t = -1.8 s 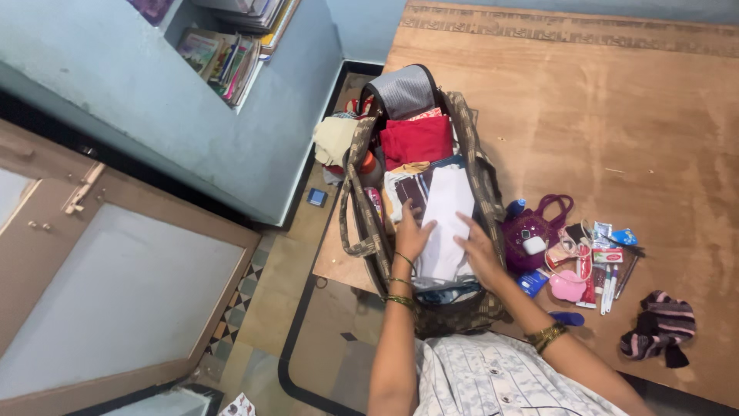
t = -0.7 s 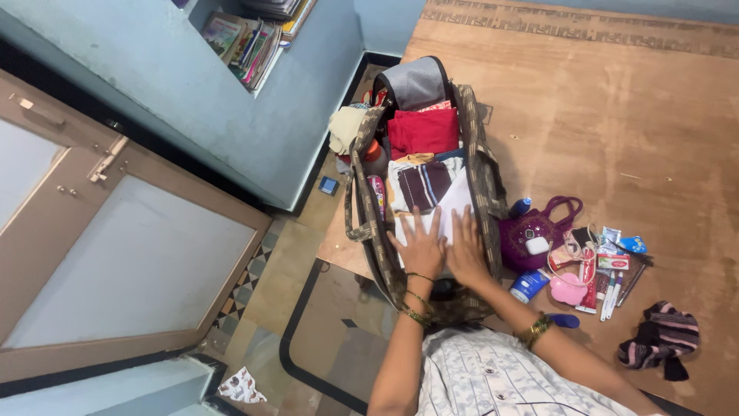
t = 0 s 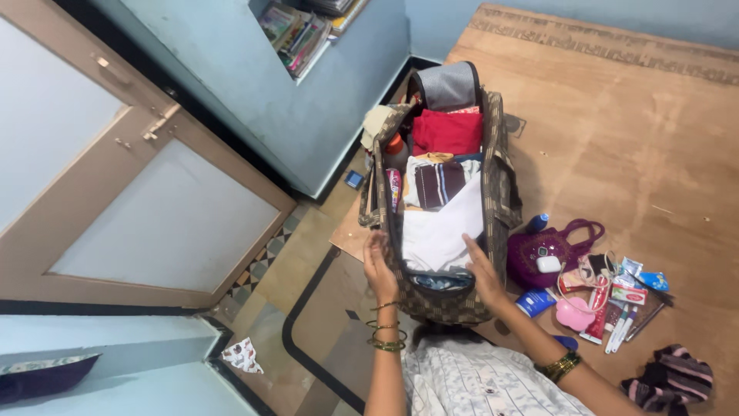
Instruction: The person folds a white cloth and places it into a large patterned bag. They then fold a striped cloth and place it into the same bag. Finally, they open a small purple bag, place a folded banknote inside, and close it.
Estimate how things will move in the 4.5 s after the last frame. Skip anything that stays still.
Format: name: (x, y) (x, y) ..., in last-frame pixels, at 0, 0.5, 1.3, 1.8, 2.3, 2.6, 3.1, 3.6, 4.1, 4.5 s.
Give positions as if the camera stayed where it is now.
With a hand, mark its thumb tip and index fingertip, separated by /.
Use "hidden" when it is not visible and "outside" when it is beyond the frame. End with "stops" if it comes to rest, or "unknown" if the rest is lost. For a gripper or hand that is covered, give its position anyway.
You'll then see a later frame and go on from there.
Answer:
pink and dark striped knitted cloth: (672, 379) (672, 379) (672, 379) (672, 379) (653, 374) (653, 362) (696, 347) outside outside outside
left hand: (373, 244)/(377, 231) (438, 300)/(439, 284) (571, 407)/(573, 388) (644, 401)/(645, 385) (649, 394)/(650, 382) (637, 387)/(637, 372) (638, 363)/(642, 355) (624, 386)/(609, 358) outside outside
right hand: (468, 264)/(465, 235) (495, 296)/(480, 286) outside/(609, 404) outside (658, 384)/(649, 371) (681, 357)/(678, 351) outside/(723, 355) outside/(654, 396) outside outside

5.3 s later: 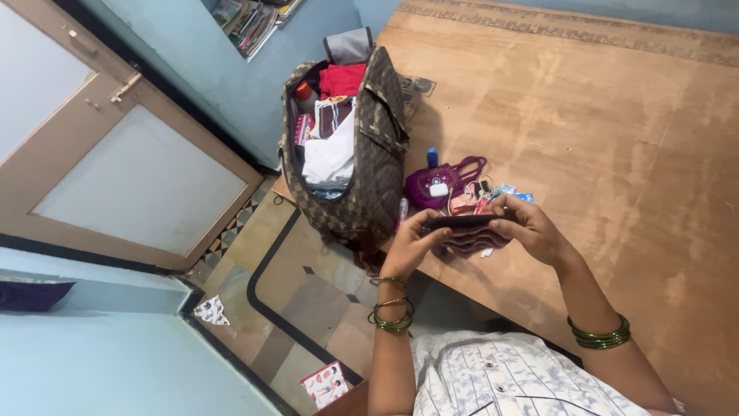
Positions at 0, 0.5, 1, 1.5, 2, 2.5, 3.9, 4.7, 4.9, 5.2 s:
pink and dark striped knitted cloth: (469, 231) (484, 240) (493, 212) (471, 227) (462, 230) (461, 235) (449, 240) (481, 221) (481, 222) (484, 215)
left hand: (450, 230)/(447, 224) (455, 209)/(466, 197) (477, 224)/(474, 205) (453, 237)/(451, 196) (448, 250)/(442, 192) (450, 247)/(445, 196) (440, 214)/(451, 193) (468, 221)/(462, 211) (473, 218)/(465, 212) (469, 210)/(461, 208)
right hand: (494, 223)/(495, 217) (518, 235)/(500, 205) (513, 219)/(503, 194) (492, 229)/(483, 180) (467, 241)/(457, 191) (481, 231)/(468, 203) (450, 246)/(446, 225) (493, 212)/(504, 203) (503, 201)/(513, 194) (510, 195)/(528, 187)

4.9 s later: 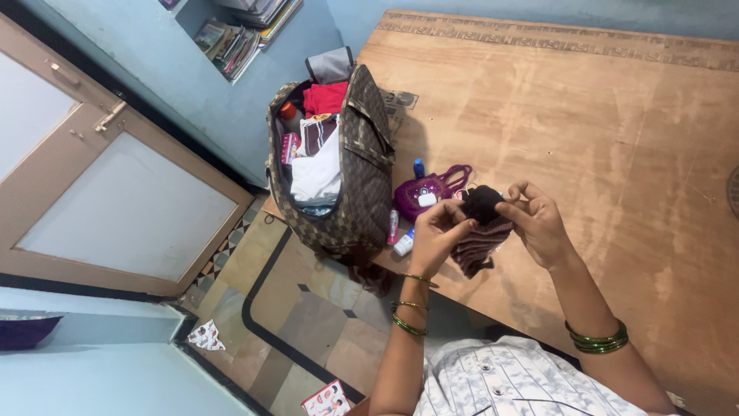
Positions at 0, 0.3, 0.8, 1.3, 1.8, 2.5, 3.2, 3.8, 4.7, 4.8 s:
pink and dark striped knitted cloth: (480, 226) (483, 220) (478, 232) (475, 238) (478, 234) (444, 206) (441, 213) (434, 213) (447, 228) (448, 231)
left hand: (473, 222)/(465, 217) (468, 216)/(460, 214) (474, 227)/(474, 203) (462, 204)/(461, 196) (475, 225)/(466, 212) (440, 193)/(436, 184) (394, 197)/(387, 189) (425, 213)/(418, 203) (450, 239)/(437, 209) (450, 241)/(436, 214)
right hand: (500, 205)/(510, 197) (507, 198)/(524, 189) (496, 219)/(490, 200) (494, 225)/(485, 208) (486, 227)/(488, 210) (491, 216)/(485, 214) (497, 216)/(499, 207) (465, 220)/(454, 218) (459, 228)/(461, 211) (459, 231)/(462, 206)

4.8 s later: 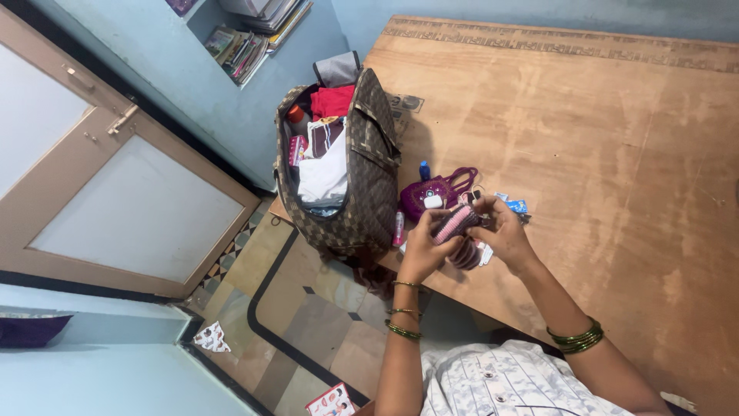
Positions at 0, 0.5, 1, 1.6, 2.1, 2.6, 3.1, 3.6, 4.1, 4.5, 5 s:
pink and dark striped knitted cloth: (458, 231) (467, 241) (479, 234) (502, 231) (515, 224) (503, 220) (499, 224) (467, 218) (445, 221) (459, 233) (455, 242)
left hand: (460, 240)/(446, 214) (469, 243)/(463, 217) (476, 232)/(469, 206) (506, 239)/(493, 203) (527, 229)/(514, 202) (504, 217)/(490, 194) (507, 242)/(494, 204) (461, 222)/(450, 202) (437, 233)/(426, 211) (462, 251)/(450, 226) (447, 247)/(444, 227)
right hand: (469, 231)/(471, 206) (484, 230)/(475, 212) (508, 227)/(494, 217) (531, 213)/(527, 207) (537, 206)/(532, 206) (525, 212)/(515, 191) (515, 221)/(499, 192) (483, 248)/(475, 214) (487, 229)/(474, 230) (478, 201)/(460, 200) (479, 233)/(450, 210)

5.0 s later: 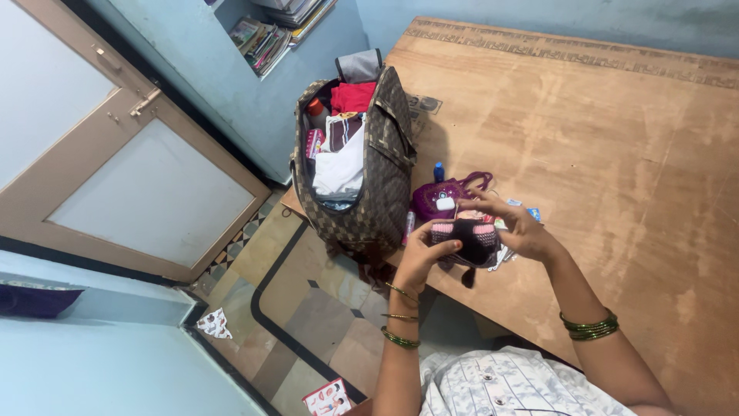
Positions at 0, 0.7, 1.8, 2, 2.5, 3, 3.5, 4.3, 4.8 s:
pink and dark striped knitted cloth: (466, 239) (402, 224) (323, 175) (324, 158) (322, 135) (287, 122) (285, 125) (325, 109) (327, 109)
left hand: (458, 243)/(456, 223) (391, 223)/(386, 213) (318, 176)/(308, 175) (324, 159)/(311, 158) (328, 143)/(307, 137) (293, 131)/(272, 127) (287, 134)/(272, 127) (328, 105)/(331, 108) (331, 103)/(335, 103)
right hand: (491, 232)/(464, 206) (426, 263)/(422, 253) (368, 229)/(356, 218) (359, 208)/(350, 195) (346, 126)/(339, 122) (304, 127)/(307, 115) (293, 138)/(298, 127) (333, 119)/(328, 107) (334, 115)/(332, 108)

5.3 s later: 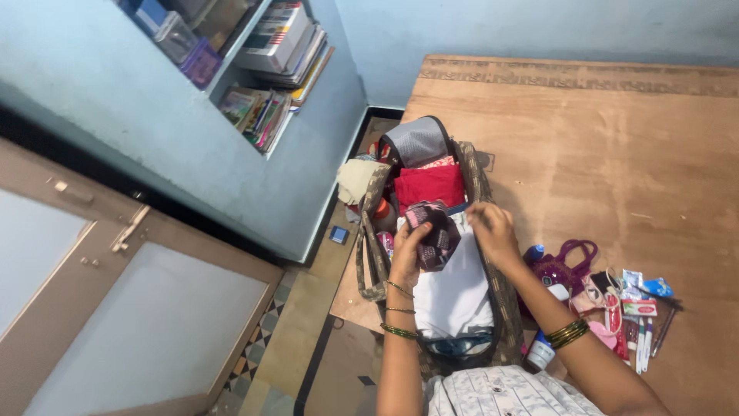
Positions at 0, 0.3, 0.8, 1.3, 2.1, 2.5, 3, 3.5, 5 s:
pink and dark striped knitted cloth: (432, 235) (427, 228) (474, 201) (497, 211) (484, 204) (485, 205) (493, 234) hidden hidden
left hand: (428, 223)/(429, 214) (418, 214)/(423, 212) (483, 204)/(459, 184) (503, 232)/(501, 201) (473, 254)/(479, 231) (461, 253)/(463, 234) (461, 250)/(462, 231) (470, 268)/(443, 228) outside/(567, 388)
right hand: (470, 215)/(467, 210) (486, 239)/(479, 210) (515, 236)/(509, 199) (514, 238)/(510, 199) (495, 235)/(496, 214) (490, 233)/(494, 212) (488, 264)/(488, 263) (491, 273)/(496, 238) (610, 401)/(593, 391)

